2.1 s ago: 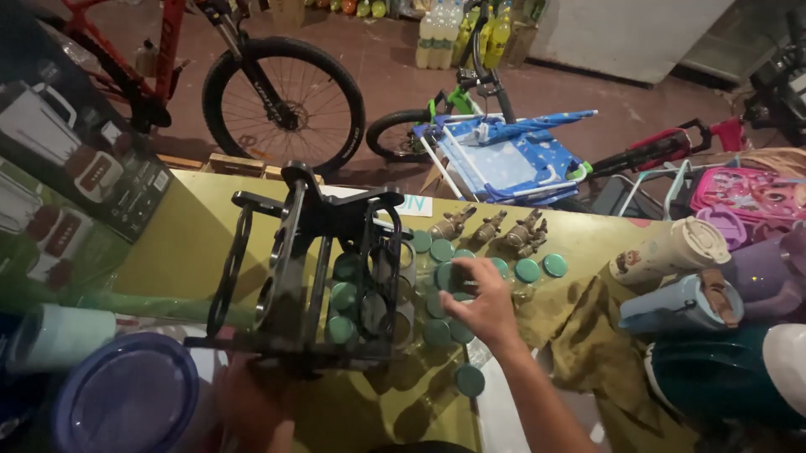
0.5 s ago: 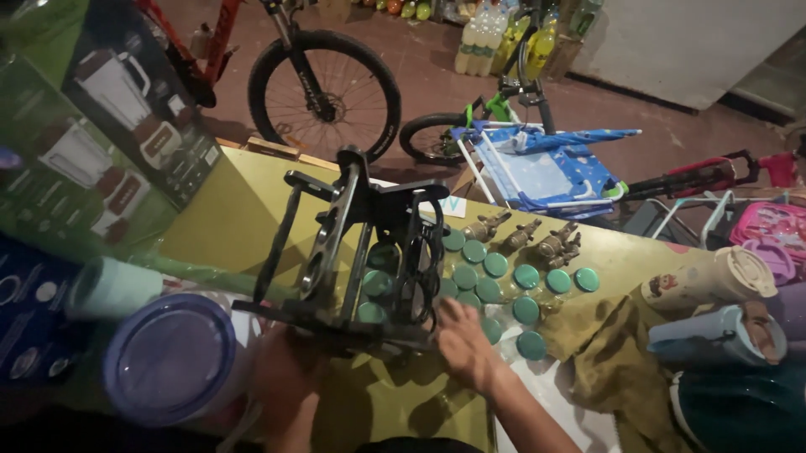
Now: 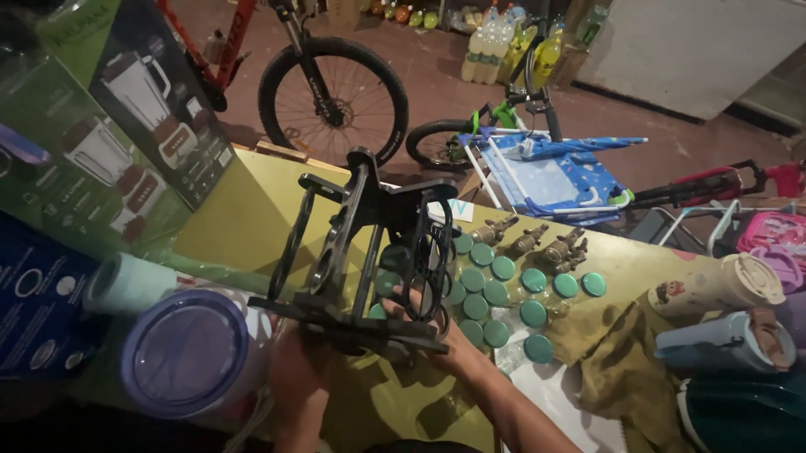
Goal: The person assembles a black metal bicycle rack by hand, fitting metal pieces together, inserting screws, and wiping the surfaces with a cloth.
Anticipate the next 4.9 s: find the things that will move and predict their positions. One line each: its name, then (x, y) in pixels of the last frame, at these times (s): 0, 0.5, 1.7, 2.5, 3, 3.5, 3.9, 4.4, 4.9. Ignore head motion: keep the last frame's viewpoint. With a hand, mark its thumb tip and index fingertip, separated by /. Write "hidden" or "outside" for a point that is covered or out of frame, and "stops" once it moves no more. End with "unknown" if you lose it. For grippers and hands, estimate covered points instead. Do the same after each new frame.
small glass jar with green lid: (379, 312) (379, 315) hidden (436, 324) (502, 324) (563, 270) (555, 263) (563, 262) (563, 262)
small glass jar with green lid: (388, 283) (388, 283) (388, 283) (388, 283) (388, 283) (388, 283) (388, 283) (388, 283) (410, 288)
left hand: (346, 336)/(320, 327) (342, 341)/(318, 329) (341, 351)/(306, 327) (349, 345)/(323, 314) (346, 350)/(303, 330) (340, 349)/(298, 322) (344, 343)/(305, 321) (341, 346)/(302, 329) (341, 345)/(302, 316)
right hand: (393, 320)/(383, 300) (390, 301)/(388, 308) (430, 339)/(443, 310) (425, 338)/(431, 320) (498, 327)/(509, 304) (553, 280)/(563, 250) (541, 278)/(553, 244) (539, 276)/(560, 250) (408, 300)/(417, 272)

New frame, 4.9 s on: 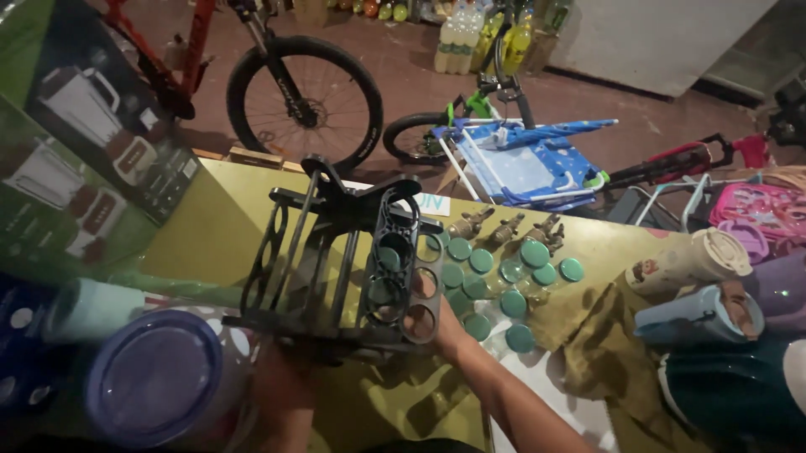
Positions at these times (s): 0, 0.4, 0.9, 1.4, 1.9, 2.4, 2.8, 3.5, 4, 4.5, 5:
small glass jar with green lid: (383, 292) (381, 292) (380, 300) (434, 285) (488, 269) (491, 243) stops
left hand: (320, 354)/(277, 328) (320, 355)/(287, 346) (321, 354)/(280, 341) (318, 361)/(276, 356) (316, 358)/(264, 334) (325, 354)/(281, 327) (326, 352)/(288, 342) (324, 350)/(289, 345) (327, 351)/(286, 347) (318, 354)/(297, 344) (315, 351)/(285, 322)
right hand: (381, 304)/(390, 274) (369, 301)/(380, 274) (390, 301)/(403, 284) (411, 311)/(422, 287) (479, 287)/(491, 258) (480, 251)/(499, 230) (480, 251)/(504, 225) (481, 253)/(501, 231) (478, 253)/(501, 230) (437, 310)/(441, 306) (408, 281)/(398, 287)

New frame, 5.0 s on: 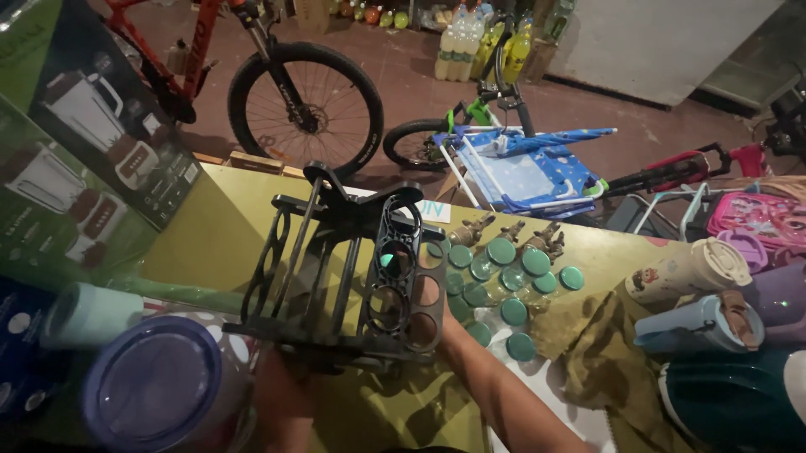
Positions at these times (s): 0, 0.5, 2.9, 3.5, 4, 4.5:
black rack frame with round holes: (340, 271) (338, 272) (336, 273) (340, 278) (351, 278) (342, 291)
small glass jar with green lid: (389, 262) (392, 265) (570, 324) (552, 318) (554, 321) (555, 325)
left hand: (319, 361)/(289, 331) (324, 364)/(279, 347) (322, 361)/(277, 325) (323, 371)/(281, 350) (321, 380)/(272, 330) (369, 383)/(348, 353)
right hand: (415, 290)/(405, 296) (419, 275)/(414, 270) (559, 336)/(573, 315) (547, 330)/(559, 307) (515, 349)/(532, 305) (420, 363)/(409, 331)

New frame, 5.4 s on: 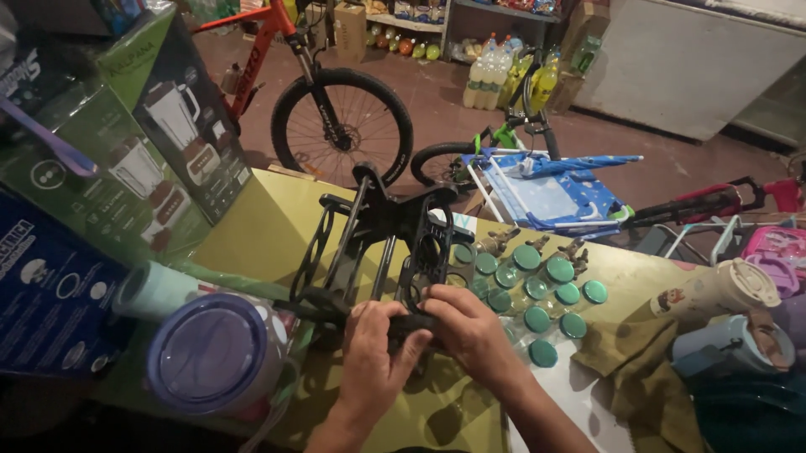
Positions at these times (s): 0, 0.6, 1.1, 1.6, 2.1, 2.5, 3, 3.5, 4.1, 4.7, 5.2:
black rack frame with round holes: (378, 262) (385, 260) (386, 260) (392, 259) (392, 247) (394, 240) (401, 225) (379, 239) (364, 246) stops
black three-hole plate: (427, 255) (427, 255) (427, 255) (427, 255) (427, 255) (427, 255) (427, 255) (427, 255) (427, 255) (399, 247) (376, 241)
left hand: (424, 334)/(408, 317) (443, 327)/(404, 326) (426, 317)/(393, 319) (412, 301)/(384, 301) (417, 283)/(385, 280) (405, 264)/(377, 257) (388, 244)/(366, 231) (339, 260)/(325, 243) (336, 283)/(322, 245) (337, 279)/(321, 249) (338, 285)/(324, 255)
right hand: (421, 334)/(427, 305) (447, 322)/(452, 286) (466, 278)/(485, 240) (470, 271)/(477, 243) (473, 271)/(484, 245) (474, 268)/(486, 241) (464, 277)/(480, 248) (439, 304)/(451, 279) (406, 307)/(431, 264) (340, 275)/(332, 241) (322, 274)/(332, 243)

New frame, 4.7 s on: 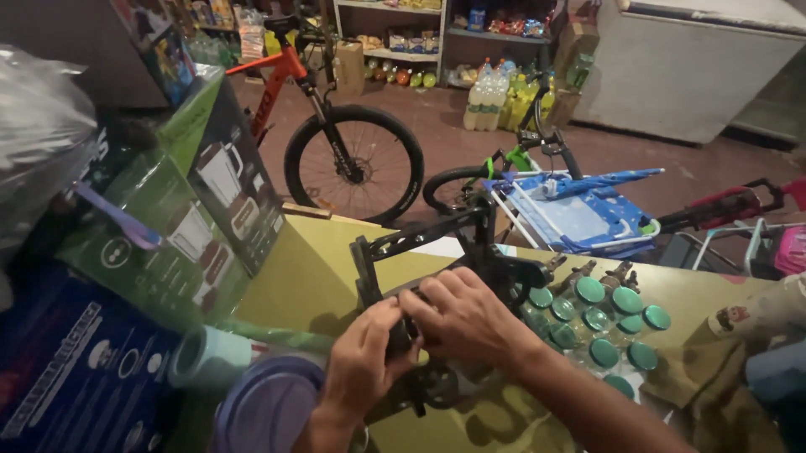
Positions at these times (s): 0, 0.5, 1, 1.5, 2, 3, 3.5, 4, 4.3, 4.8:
black three-hole plate: (486, 294) (452, 288) (452, 291) (451, 300) (457, 314) (446, 317) (443, 317) (443, 314) (439, 300) (443, 281)
left hand: (417, 339)/(399, 309) (414, 343)/(397, 313) (416, 341)/(404, 318) (418, 349)/(398, 312) (400, 351)/(389, 312) (473, 310)/(478, 259) (467, 303)/(477, 260) (468, 295)/(479, 258) (460, 296)/(474, 254) (482, 279)/(487, 228)
right hand: (414, 332)/(406, 298) (405, 337)/(409, 301) (403, 341)/(410, 304) (411, 350)/(401, 297) (435, 349)/(406, 300) (523, 266)/(511, 257) (523, 265)/(510, 257) (521, 261)/(511, 254) (515, 258)/(506, 247) (498, 229)/(490, 233)

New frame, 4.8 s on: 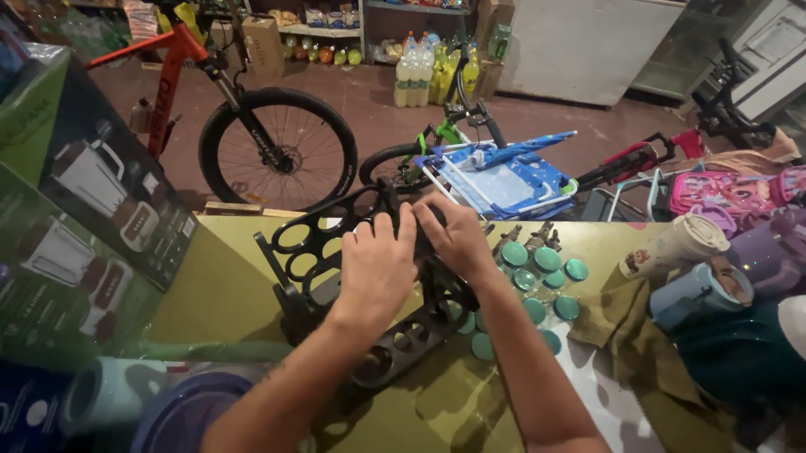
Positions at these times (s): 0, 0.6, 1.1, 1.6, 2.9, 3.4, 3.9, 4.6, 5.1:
black three-hole plate: (365, 267) (361, 268) (362, 276) (311, 227) (229, 292) (239, 299) (230, 289) stops
left hand: (409, 259)/(406, 205) (409, 259)/(404, 211) (424, 266)/(415, 217) (314, 233)/(328, 179) (238, 290)/(230, 280) (245, 299)/(223, 280) (243, 320)/(221, 304) (372, 396)/(349, 367) (343, 366)/(348, 365)
right hand: (417, 205)/(410, 210) (418, 204)/(412, 208) (416, 204)/(411, 207) (433, 251)/(444, 200) (433, 362)/(433, 325) (413, 386)/(409, 357) (376, 398)/(374, 352) (369, 380)/(361, 377) (345, 386)/(372, 380)

